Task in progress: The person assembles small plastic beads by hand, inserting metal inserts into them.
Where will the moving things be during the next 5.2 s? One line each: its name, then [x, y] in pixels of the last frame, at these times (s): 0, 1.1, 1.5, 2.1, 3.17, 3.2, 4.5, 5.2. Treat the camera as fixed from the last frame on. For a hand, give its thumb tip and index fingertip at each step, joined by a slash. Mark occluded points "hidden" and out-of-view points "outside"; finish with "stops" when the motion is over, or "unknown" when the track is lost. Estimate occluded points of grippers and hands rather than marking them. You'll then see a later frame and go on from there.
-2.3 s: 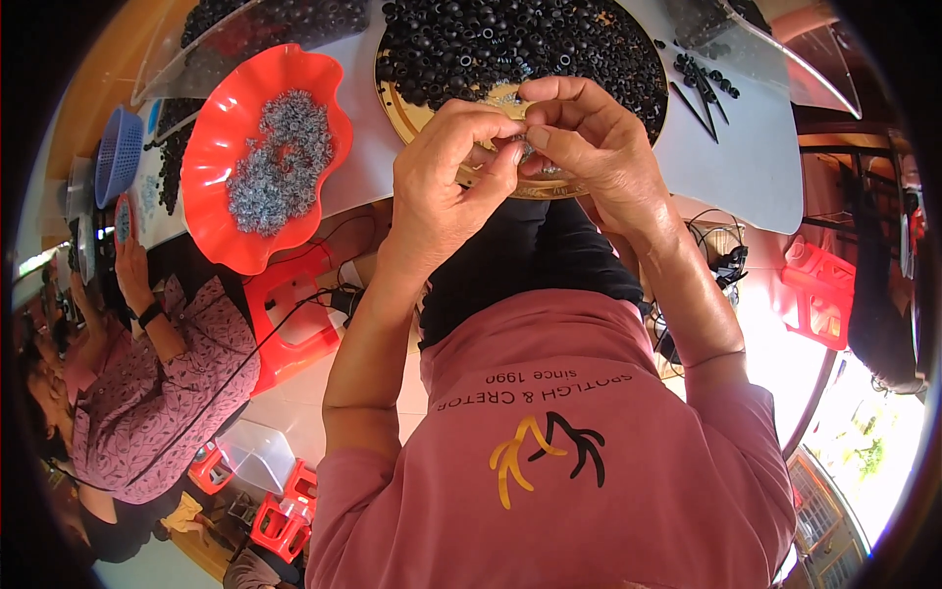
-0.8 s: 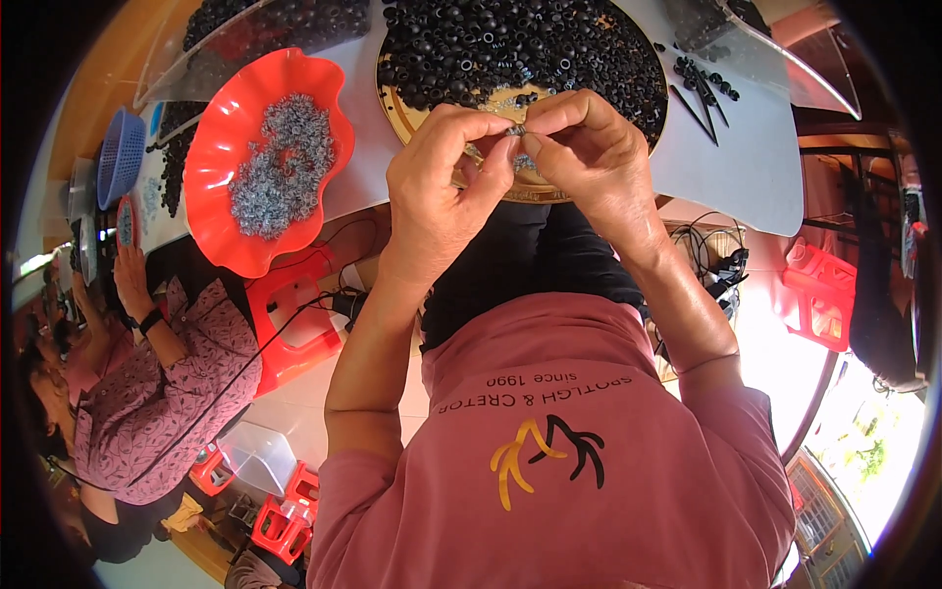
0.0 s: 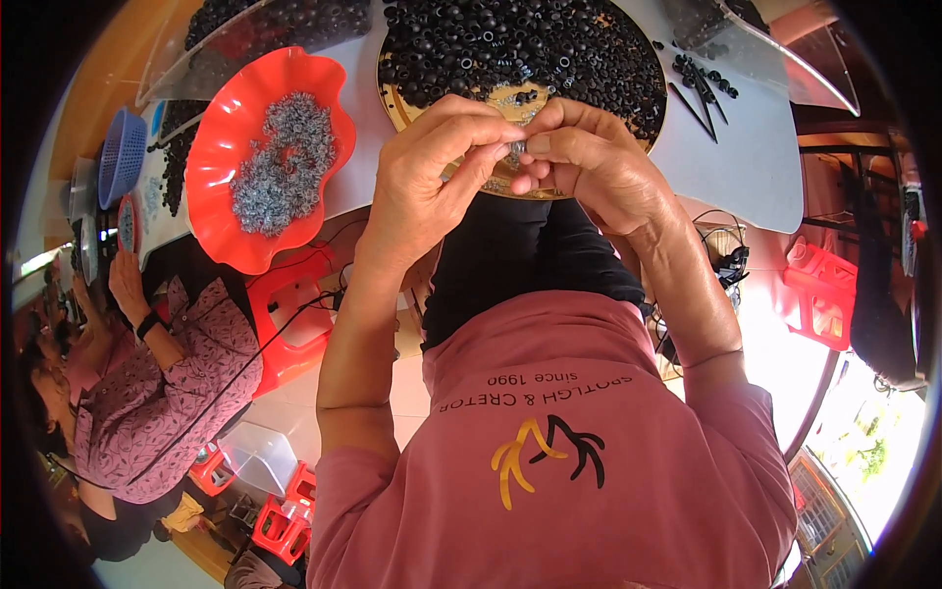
tangled small metal springs: [518, 147] [517, 144] [515, 144] [520, 132] [535, 136] [534, 136] [529, 129] [517, 119]
left hand: [500, 140]/[517, 124] [499, 147]/[507, 130] [501, 150]/[506, 134] [513, 134]/[519, 113] [522, 150]/[521, 134] [523, 151]/[521, 137] [527, 147]/[519, 118] [502, 135]/[498, 112]
right hand: [534, 140]/[531, 139] [530, 134]/[530, 127] [532, 148]/[533, 136] [534, 123]/[532, 124] [550, 131]/[550, 127] [550, 133]/[550, 127] [541, 125]/[526, 132] [531, 136]/[529, 116]

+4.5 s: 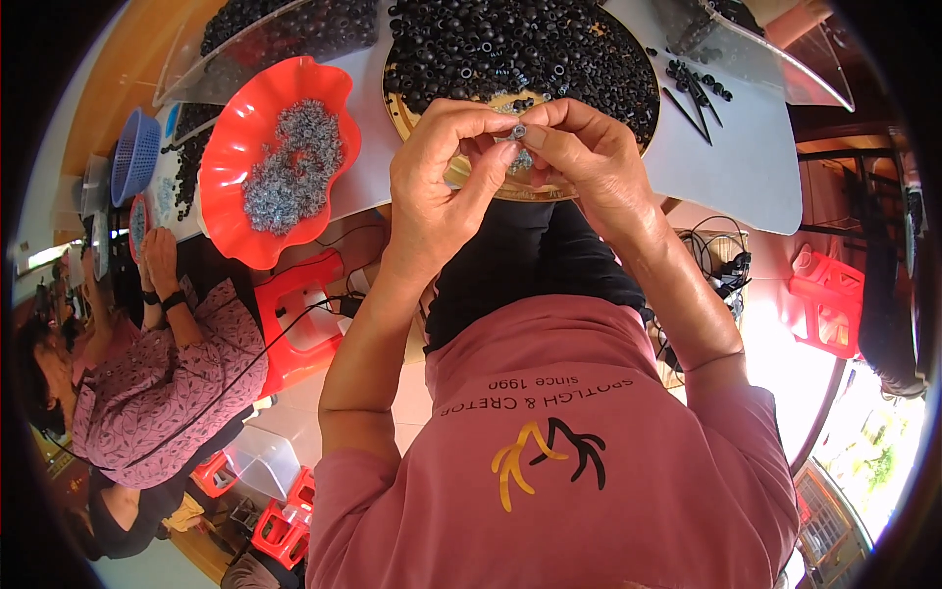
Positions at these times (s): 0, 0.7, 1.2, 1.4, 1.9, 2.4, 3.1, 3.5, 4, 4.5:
left hand: [516, 150]/[507, 122] [493, 139]/[489, 118] [442, 127]/[442, 110] [445, 145]/[446, 133] [456, 153]/[455, 143] [468, 160]/[463, 154] [467, 155]/[460, 145] [467, 159]/[462, 145] [463, 163]/[460, 152] [458, 159]/[457, 147]
right hand: [529, 129]/[517, 136] [519, 139]/[519, 120] [576, 102]/[568, 94] [528, 157]/[518, 143] [523, 160]/[519, 148] [542, 60]/[540, 52] [481, 81]/[476, 75] [470, 92]/[462, 84] [462, 101]/[460, 89] [452, 112]/[451, 93]

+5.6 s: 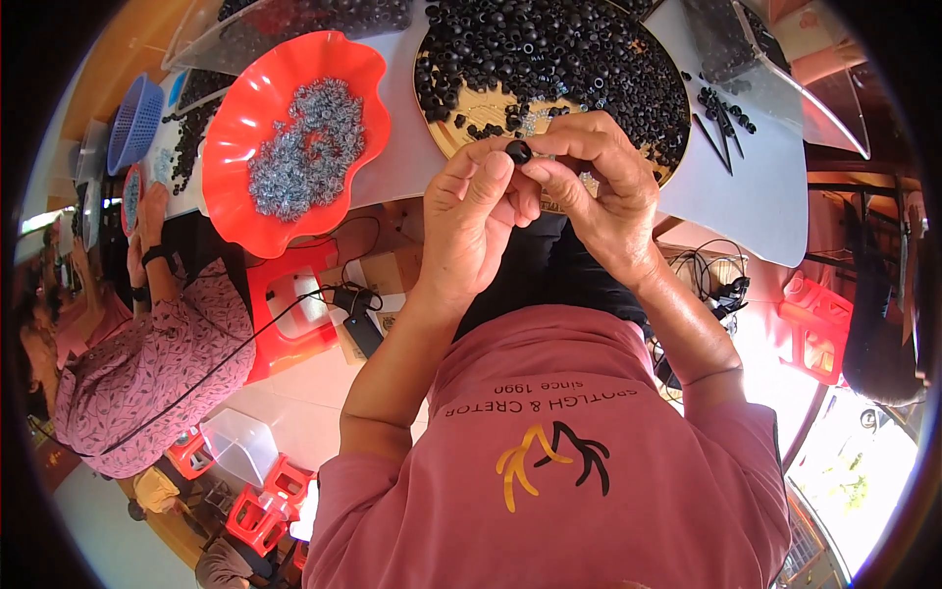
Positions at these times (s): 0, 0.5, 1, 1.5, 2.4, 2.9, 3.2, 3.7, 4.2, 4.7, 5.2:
black plastic bead: [518, 152] [553, 187] [539, 178] [541, 174] [557, 162] [543, 205] [505, 205] [487, 199] [490, 167] [529, 159] [532, 161]
small metal spring insert: hidden hidden hidden hidden [569, 163] [547, 208] [511, 208] [492, 200] [496, 168] [537, 161] hidden
small black plastic plug: hidden hidden hidden hidden hidden hidden hidden hidden [523, 147] [552, 147] [546, 164]
left hand: [493, 157]/[518, 143] [543, 199]/[546, 169] [535, 193]/[535, 168] [539, 189]/[536, 162] [553, 176]/[554, 152] [534, 216]/[542, 191] [497, 218]/[502, 193] [477, 211]/[483, 187] [480, 178]/[491, 157] [520, 173]/[531, 148] [528, 174]/[532, 153]
right hand: [526, 173]/[537, 144] [564, 204]/[568, 178] [607, 111]/[610, 95] [606, 101]/[606, 90] [586, 164]/[571, 137] [566, 180]/[553, 170] [544, 103]/[536, 92] [495, 144]/[489, 131] [534, 153]/[513, 138] [565, 143]/[554, 129] [559, 166]/[559, 151]

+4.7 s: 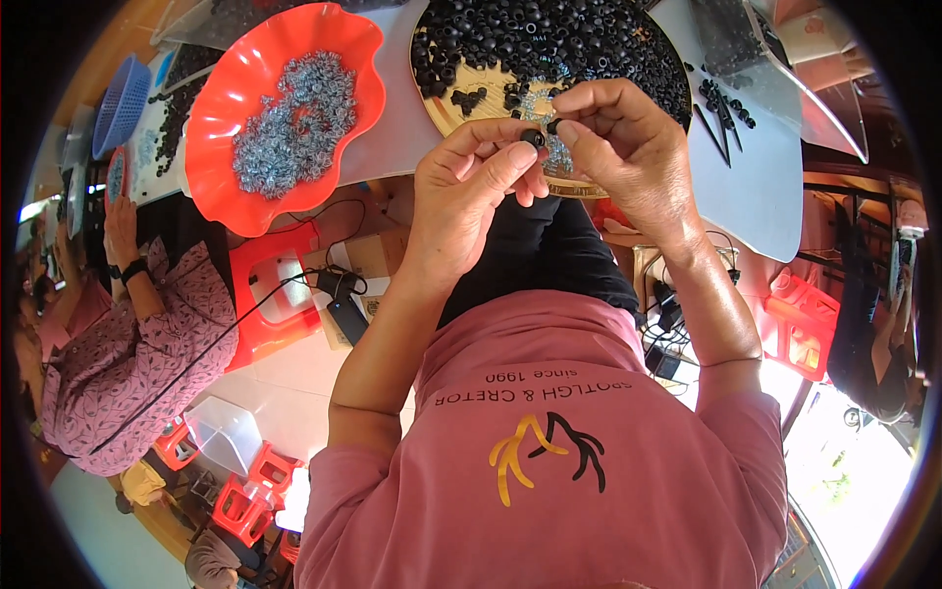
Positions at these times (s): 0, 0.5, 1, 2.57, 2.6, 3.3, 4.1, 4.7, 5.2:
black plastic bead: hidden hidden hidden hidden hidden [519, 89] [519, 131] [502, 158] [511, 156]
left hand: [522, 151]/[533, 127] [529, 154]/[534, 133] [538, 147]/[546, 131] [556, 162]/[554, 105] [551, 163]/[544, 99] [474, 162]/[479, 135] [503, 137]/[509, 114] [498, 172]/[502, 144] [509, 169]/[507, 142]
right hand: [569, 123]/[557, 108] [562, 147]/[562, 131] [565, 147]/[567, 131] [633, 115]/[619, 120] [650, 104]/[638, 106] [543, 86]/[537, 76] [530, 152]/[524, 117] [636, 87]/[633, 70] [592, 93]/[600, 88]

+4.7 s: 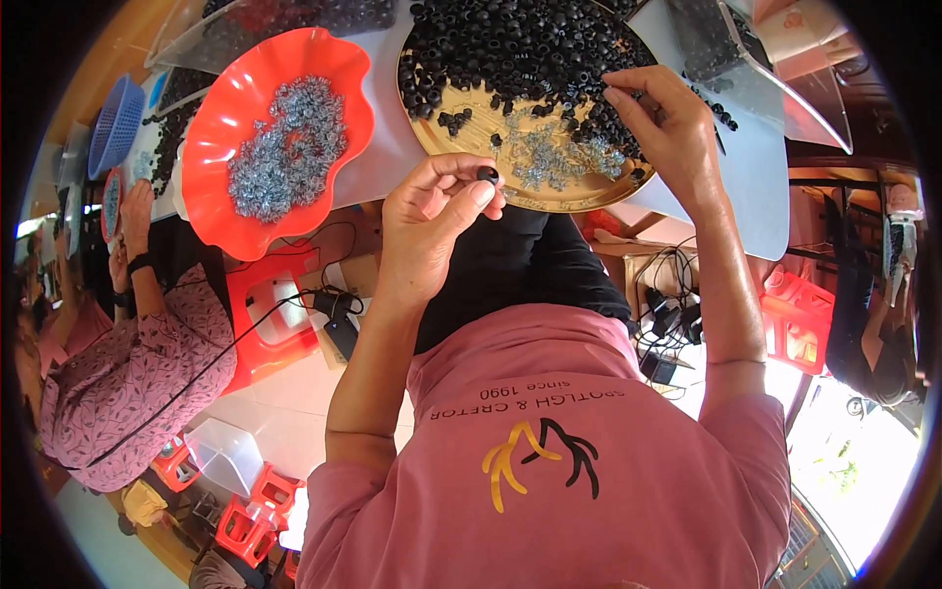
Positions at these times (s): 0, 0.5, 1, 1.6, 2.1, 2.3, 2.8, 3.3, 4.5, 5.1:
black plastic bead: [487, 175] [495, 172] [496, 168] [499, 164] [498, 162] [499, 161] [504, 151] [523, 162] [479, 198] [483, 171]
small metal spring insert: hidden hidden hidden hidden hidden hidden [531, 146] [535, 166] [484, 200] [489, 171]
left hand: [483, 188]/[487, 162] [494, 186]/[491, 159] [493, 182]/[493, 157] [497, 177]/[497, 151] [495, 173]/[495, 149] [495, 173]/[498, 149] [499, 161]/[502, 137] [520, 177]/[521, 151] [474, 212]/[476, 182] [478, 188]/[486, 152]
right hand: [616, 97]/[611, 81] [573, 106]/[581, 100] [571, 106]/[570, 99] [563, 107]/[565, 104] [551, 111]/[555, 104] [546, 115]/[553, 106] [552, 150]/[558, 137] [556, 180]/[566, 156] [482, 109]/[466, 92] [532, 131]/[509, 128]

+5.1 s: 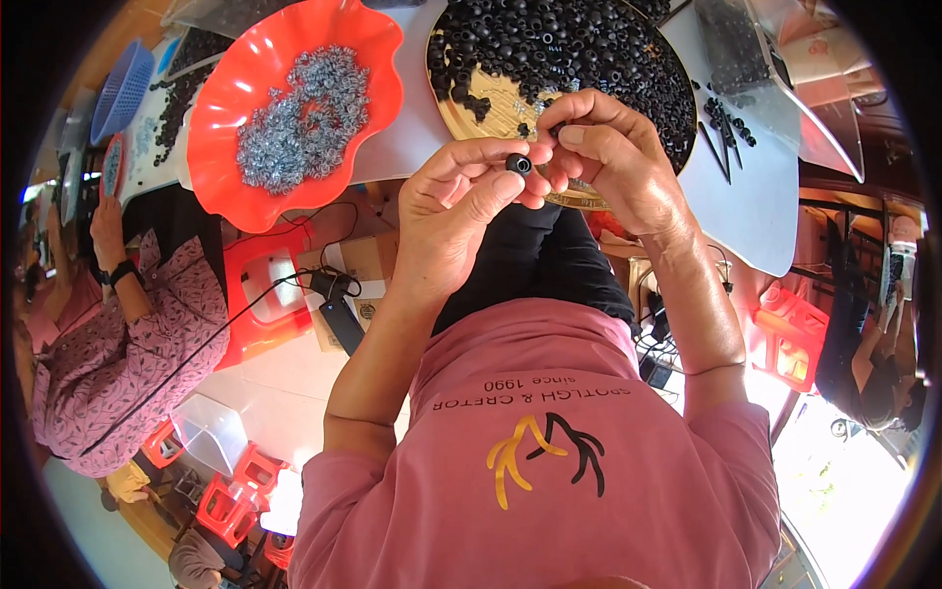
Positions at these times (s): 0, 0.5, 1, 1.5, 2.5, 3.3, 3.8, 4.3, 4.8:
black plastic bead: [518, 163] [537, 157] [550, 160] [555, 170] hidden hidden hidden hidden hidden
small metal spring insert: [524, 163] [543, 159] hidden hidden hidden hidden hidden hidden hidden
small black plastic plug: [558, 131] [580, 145] [566, 164] [563, 169] hidden hidden hidden hidden hidden
black plastic bead: hidden hidden hidden hidden hidden [461, 84] [500, 110] [553, 197] [505, 183]
left hand: [511, 180]/[522, 144] [527, 171]/[537, 137] [547, 174]/[549, 146] [559, 191]/[558, 159] [595, 211]/[621, 162] [507, 203]/[517, 179] [485, 162]/[488, 131] [552, 217]/[549, 182] [509, 203]/[506, 169]
right hand: [568, 128]/[543, 122] [590, 147]/[569, 134] [579, 168]/[579, 145] [578, 180]/[583, 159] [808, 72]/[800, 47] [479, 76]/[471, 64] [516, 118]/[500, 101] [566, 198]/[570, 191] [543, 95]/[542, 92]

